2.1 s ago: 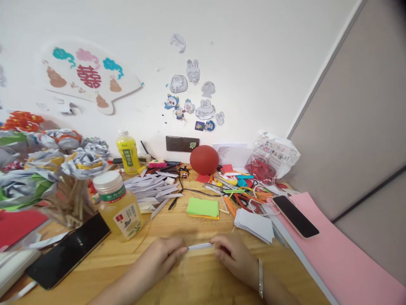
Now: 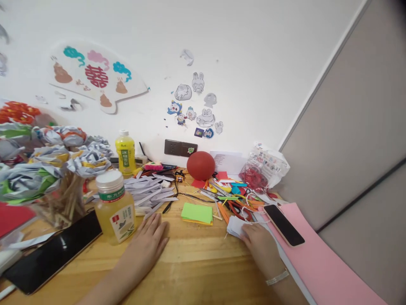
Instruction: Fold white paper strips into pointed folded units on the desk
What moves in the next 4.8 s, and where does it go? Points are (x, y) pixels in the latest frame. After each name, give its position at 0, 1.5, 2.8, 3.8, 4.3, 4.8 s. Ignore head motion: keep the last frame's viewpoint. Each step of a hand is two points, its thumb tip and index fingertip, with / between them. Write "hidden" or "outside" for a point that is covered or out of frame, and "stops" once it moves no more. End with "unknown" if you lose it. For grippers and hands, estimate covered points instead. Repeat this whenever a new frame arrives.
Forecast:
small white paper sheet: (237, 226) (192, 258) (194, 251) stops
left hand: (164, 236)/(166, 224) (195, 301)/(198, 282) outside/(201, 271) outside/(203, 266) outside/(197, 270) outside/(198, 267)
right hand: (247, 232)/(243, 235) (205, 263)/(201, 266) (204, 254)/(200, 256) stops

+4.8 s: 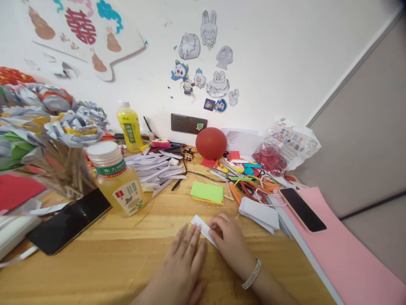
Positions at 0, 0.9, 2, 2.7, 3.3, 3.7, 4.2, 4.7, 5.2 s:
small white paper sheet: (204, 230) (205, 228) (205, 229) (198, 246) (196, 237) (201, 238) (203, 239) (203, 236) (203, 233)
left hand: (192, 278)/(207, 242) (194, 277)/(207, 237) (202, 260)/(200, 223) (202, 252)/(209, 245) (196, 257)/(206, 261) (198, 257)/(200, 266) (201, 262)/(204, 266) (201, 249)/(199, 256) (199, 245)/(198, 253)
right hand: (213, 230)/(209, 231) (208, 233)/(209, 229) (211, 244)/(208, 229) (213, 237)/(211, 236) (209, 254)/(207, 259) (208, 255)/(209, 261) (207, 260)/(211, 258) (204, 255)/(210, 251) (207, 244)/(213, 249)

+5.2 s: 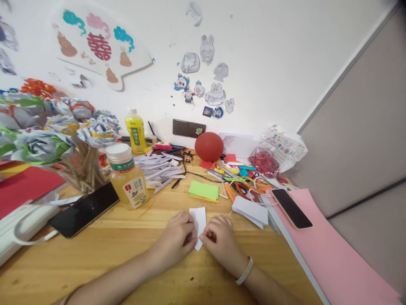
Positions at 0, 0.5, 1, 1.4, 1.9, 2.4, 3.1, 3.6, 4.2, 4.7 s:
small white paper sheet: (199, 226) (199, 226) (199, 225) (199, 226) (199, 226) (201, 226) (203, 237) (202, 227) stops
left hand: (195, 236)/(194, 242) (197, 236)/(194, 240) (194, 238)/(195, 233) (195, 237)/(195, 233) (194, 237)/(194, 231) (190, 225)/(198, 216) (192, 242)/(205, 242) (191, 237)/(199, 237) (194, 241)/(196, 250) (196, 237)/(196, 240)
right hand: (202, 236)/(207, 240) (203, 236)/(206, 239) (206, 257)/(199, 256) (209, 247)/(203, 247) (205, 253)/(199, 248) (209, 249)/(208, 253) (210, 252)/(203, 239) (208, 236)/(206, 241) (205, 245)/(205, 248) (204, 236)/(206, 238)

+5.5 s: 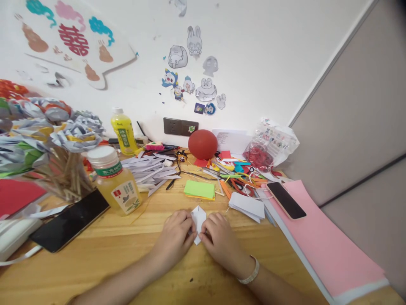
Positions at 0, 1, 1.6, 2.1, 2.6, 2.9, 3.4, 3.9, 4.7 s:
left hand: (195, 231)/(194, 234) (194, 232)/(194, 233) (196, 230)/(195, 234) (198, 232)/(193, 234) (196, 233)/(194, 234) (195, 233)/(193, 233) (195, 232)/(192, 233) (187, 224)/(188, 216) (189, 231)/(188, 234)
right hand: (202, 233)/(204, 236) (199, 256)/(201, 263) (203, 235)/(201, 234) (203, 231)/(205, 235) (202, 255)/(200, 254) (204, 254)/(199, 251) (205, 245)/(200, 240) (203, 251)/(201, 252) (208, 235)/(210, 235)

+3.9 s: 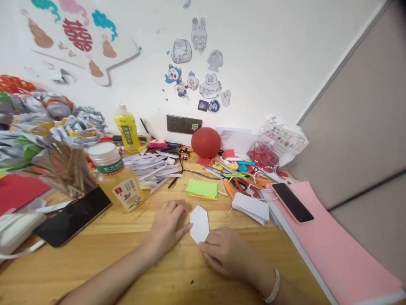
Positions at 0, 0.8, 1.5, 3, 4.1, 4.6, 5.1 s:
small white paper sheet: (199, 225) (201, 225) (199, 222) (200, 222) (198, 222) (193, 227) (194, 232)
left hand: (189, 223)/(190, 215) (191, 231)/(190, 234) (190, 224)/(188, 231) (188, 222)/(189, 227) (183, 240)/(186, 229) (185, 235)/(183, 222) (182, 238)/(192, 213)
right hand: (205, 252)/(203, 253) (210, 235)/(212, 236) (211, 228)/(212, 231) (210, 223)/(212, 229) (209, 224)/(212, 223) (202, 254)/(199, 240) (210, 230)/(202, 228)

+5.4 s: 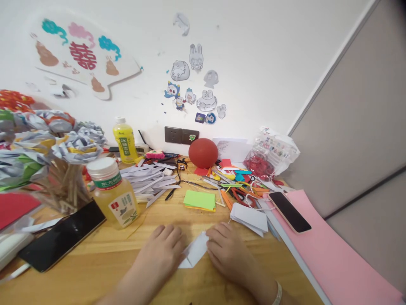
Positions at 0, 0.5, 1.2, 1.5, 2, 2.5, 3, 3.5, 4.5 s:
small white paper sheet: (195, 250) (195, 243) (197, 239) (197, 240) (198, 239) (197, 239) (196, 239) (194, 241) (197, 239)
left hand: (181, 246)/(180, 247) (180, 249)/(182, 248) (185, 243)/(181, 250) (186, 245)/(184, 252) (186, 239)/(184, 246) (184, 239)/(182, 246) (177, 253)/(189, 245) (169, 264)/(183, 253) (188, 247)/(189, 252)
right hand: (210, 247)/(206, 252) (209, 246)/(207, 251) (207, 245)/(207, 248) (207, 245)/(208, 245) (207, 239)/(210, 242) (207, 239)/(209, 242) (207, 239)/(209, 240) (207, 239)/(210, 240) (206, 240)/(202, 243)

